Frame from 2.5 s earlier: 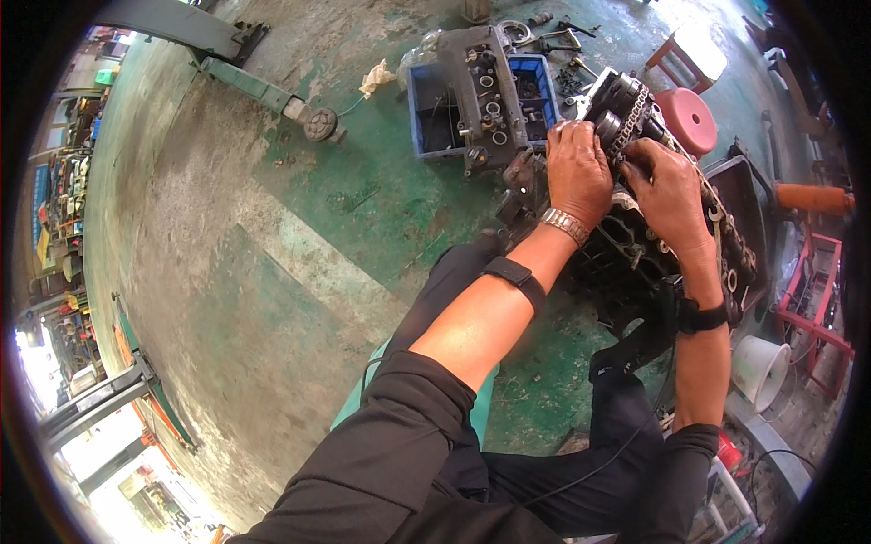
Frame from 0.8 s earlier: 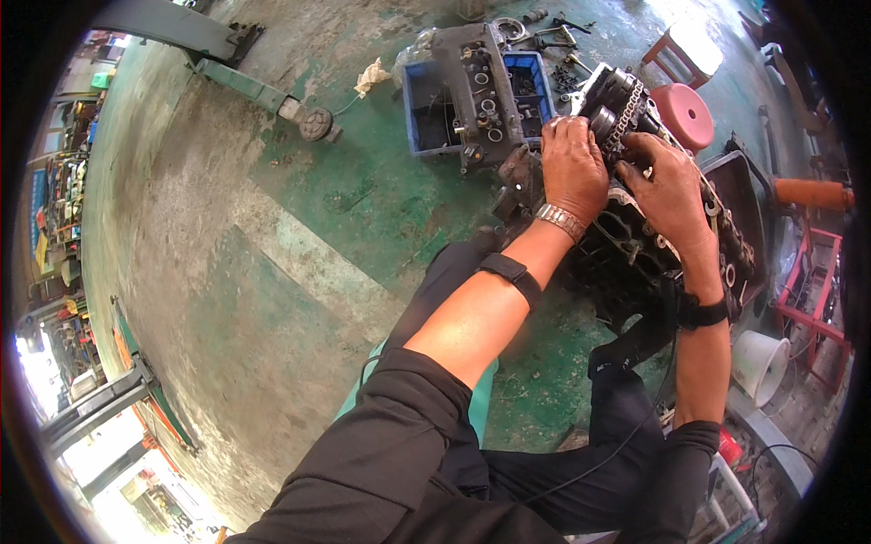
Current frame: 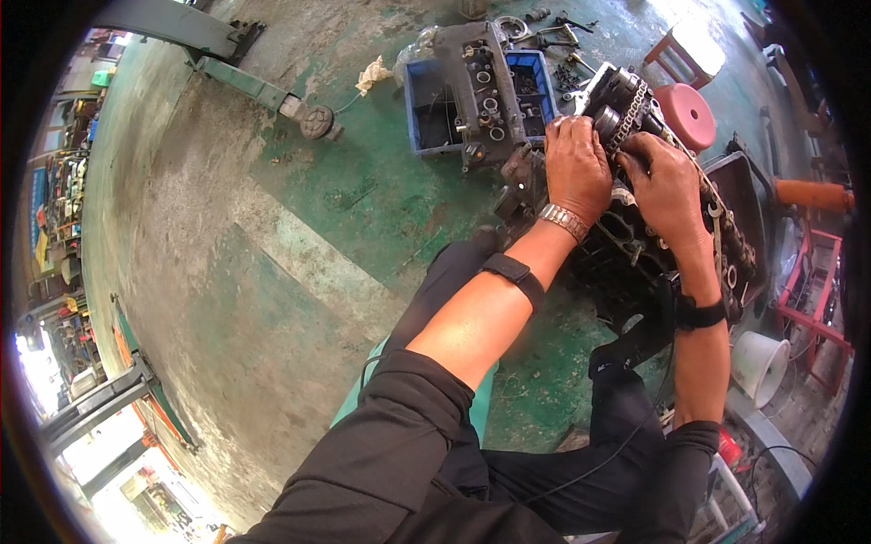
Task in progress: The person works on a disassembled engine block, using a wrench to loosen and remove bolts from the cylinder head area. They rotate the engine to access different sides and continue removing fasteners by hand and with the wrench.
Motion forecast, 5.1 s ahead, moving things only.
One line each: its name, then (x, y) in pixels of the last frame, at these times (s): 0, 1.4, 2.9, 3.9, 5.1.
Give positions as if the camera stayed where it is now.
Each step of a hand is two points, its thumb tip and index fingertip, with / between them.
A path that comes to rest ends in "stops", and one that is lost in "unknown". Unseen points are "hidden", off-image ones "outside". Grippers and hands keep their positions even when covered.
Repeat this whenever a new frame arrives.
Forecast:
left hand: (596, 137)/(590, 126) (594, 136)/(589, 124) (594, 136)/(590, 124) (633, 158)/(625, 137) (598, 107)/(589, 110)
right hand: (622, 150)/(632, 145) (625, 156)/(630, 144) (631, 156)/(637, 141) (630, 122)/(636, 127) (633, 124)/(636, 126)

